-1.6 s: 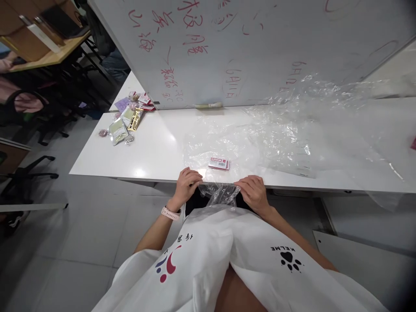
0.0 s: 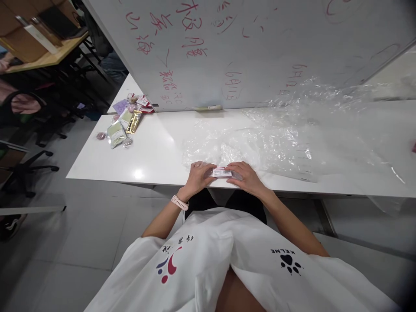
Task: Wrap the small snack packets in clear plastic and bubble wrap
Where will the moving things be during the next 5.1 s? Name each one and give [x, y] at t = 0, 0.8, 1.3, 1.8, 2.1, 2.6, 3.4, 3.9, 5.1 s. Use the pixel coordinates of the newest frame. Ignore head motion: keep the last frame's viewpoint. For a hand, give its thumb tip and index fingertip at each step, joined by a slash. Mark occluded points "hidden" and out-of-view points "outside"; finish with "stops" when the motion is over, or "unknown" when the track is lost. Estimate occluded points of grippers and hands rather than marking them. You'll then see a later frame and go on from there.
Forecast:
small red and white box: [222, 172] [222, 163] [222, 159] [217, 165] [220, 167] [228, 170] [219, 170] [225, 173] [221, 144]
clear plastic wrap sheet: [220, 154] [219, 152] [222, 154] [218, 157] [216, 159] [231, 160] [222, 160] [227, 166] [221, 143]
left hand: [216, 177]/[217, 168] [218, 167]/[221, 158] [215, 154]/[214, 151] [203, 164]/[199, 156] [193, 169]/[187, 168] [224, 172]/[229, 162] [220, 179]/[222, 176] [222, 176]/[226, 166] [221, 151]/[216, 134]
right hand: [227, 178]/[224, 170] [224, 168]/[221, 159] [225, 150]/[230, 154] [221, 171]/[219, 162] [221, 172]/[219, 163] [232, 177]/[229, 175] [220, 173]/[210, 168] [224, 181]/[222, 168] [225, 136]/[227, 144]

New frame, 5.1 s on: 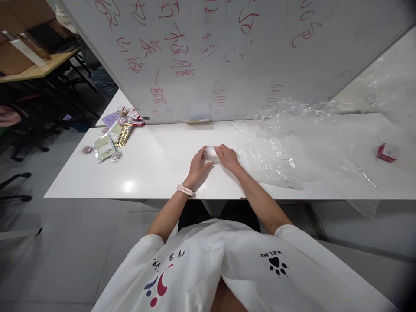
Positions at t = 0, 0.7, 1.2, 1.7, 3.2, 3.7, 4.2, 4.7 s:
small red and white box: [211, 155] [254, 167] hidden hidden hidden hidden hidden hidden
clear plastic wrap sheet: [211, 154] [254, 167] hidden hidden hidden hidden hidden hidden
clear bubble wrap sheet: hidden hidden hidden [304, 128] [207, 183] [217, 174] [224, 171] [224, 180]
left hand: [212, 162]/[206, 146] [251, 163]/[247, 164] [235, 158]/[237, 157] [236, 157]/[237, 157] [164, 183]/[163, 185] [154, 166]/[152, 156] [201, 152]/[197, 153] [198, 167]/[198, 163]
right hand: [215, 148]/[218, 155] [258, 169]/[253, 162] unknown

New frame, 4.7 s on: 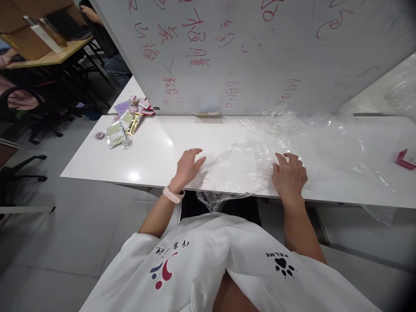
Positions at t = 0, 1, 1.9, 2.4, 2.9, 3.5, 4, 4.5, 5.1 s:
clear bubble wrap sheet: [231, 172] [212, 160] [212, 160] [212, 160] [212, 160] [212, 160] [212, 160] [217, 169] [213, 170]
green and silver foil packet: [208, 114] [211, 115] [200, 131] [200, 131] [200, 131] [194, 117] [218, 176] [217, 177] hidden
green and silver foil packet: [116, 134] [116, 134] [116, 129] [116, 126] [176, 113] [197, 108] [222, 171] [211, 184] [211, 184]
left hand: [206, 158]/[205, 154] [204, 115]/[207, 117] unknown
right hand: [277, 162]/[274, 155] [224, 175]/[222, 161] [224, 175]/[221, 161] [224, 175]/[222, 161] [224, 175]/[222, 161] [223, 177]/[222, 159] [242, 163]/[236, 156] [235, 191]/[235, 193] [209, 178]/[205, 168]

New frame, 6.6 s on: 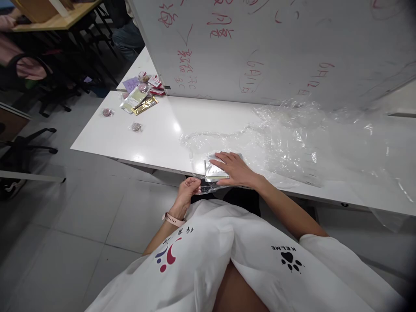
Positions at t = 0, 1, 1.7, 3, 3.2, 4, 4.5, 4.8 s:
clear bubble wrap sheet: [216, 159] [224, 158] [225, 157] [225, 146] [224, 146] [228, 153] [230, 153] [233, 153]
green and silver foil packet: [221, 166] [221, 166] [232, 162] [229, 146] [226, 146] [230, 156] stops
left hand: [202, 179]/[197, 182] [206, 182]/[208, 180] [206, 161]/[201, 169] [219, 143]/[214, 145] [219, 143]/[211, 143] [222, 159]/[234, 155] [226, 163]/[236, 157] [226, 164]/[237, 159]
right hand: [216, 183]/[210, 161] [247, 185]/[239, 185] [256, 178]/[253, 171] [235, 142]/[235, 148] [238, 128]/[239, 135] [223, 146]/[234, 142] [228, 141]/[233, 139] [236, 132]/[238, 130]

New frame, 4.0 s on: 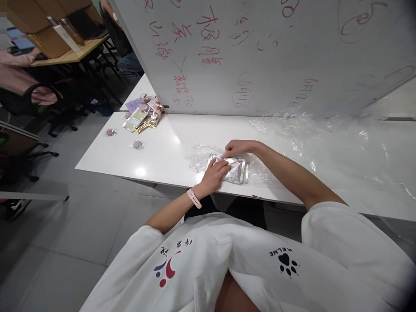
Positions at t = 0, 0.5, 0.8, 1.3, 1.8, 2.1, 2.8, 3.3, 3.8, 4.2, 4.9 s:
clear bubble wrap sheet: [228, 165] [229, 164] [232, 164] [230, 165] [235, 163] [238, 165] [232, 163] [236, 164] [240, 165] [236, 162] [235, 157]
green and silver foil packet: [228, 170] [231, 171] [231, 171] [231, 171] [236, 171] [235, 171] [234, 168] [237, 169] [238, 170] [237, 170] [235, 160]
left hand: [222, 172]/[233, 168] [225, 176]/[235, 170] [226, 177]/[236, 171] [227, 177]/[237, 171] [226, 178]/[238, 172] [227, 177]/[238, 172] [212, 168]/[208, 158] [217, 157]/[213, 152] [240, 178]/[238, 162] [235, 179]/[236, 164] [234, 161]/[231, 155]
right hand: [221, 159]/[232, 155] [226, 154]/[231, 152] [233, 145]/[235, 143] [213, 149]/[224, 147] [231, 137]/[242, 134] [242, 138]/[247, 143] [226, 176]/[221, 166] [227, 175]/[220, 165] [264, 188]/[265, 183] [231, 174]/[226, 161] [246, 162]/[242, 158]

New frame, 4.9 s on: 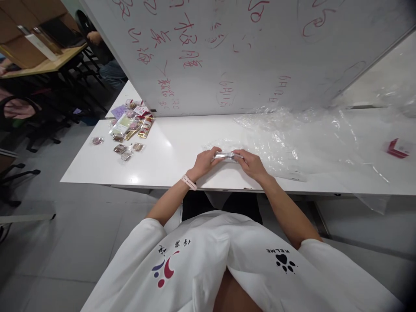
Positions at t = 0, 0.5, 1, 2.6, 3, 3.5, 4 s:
clear bubble wrap sheet: [225, 153] [227, 146] [219, 148] [356, 108] stops
green and silver foil packet: [225, 156] [227, 145] [219, 148] [356, 108] stops
clear plastic film sheet: hidden hidden hidden [316, 134] [242, 133] [210, 157] [207, 155]
left hand: [223, 157]/[221, 152] [219, 138]/[215, 132] [221, 142]/[219, 144] [211, 174]/[212, 166] [184, 150]/[200, 150] [184, 152]/[178, 138] [148, 145]/[136, 146]
right hand: [235, 157]/[231, 154] [223, 155]/[223, 143] [223, 159]/[224, 146] [315, 113]/[310, 119] [217, 168]/[206, 166] [208, 160]/[206, 148] [215, 158]/[215, 148]

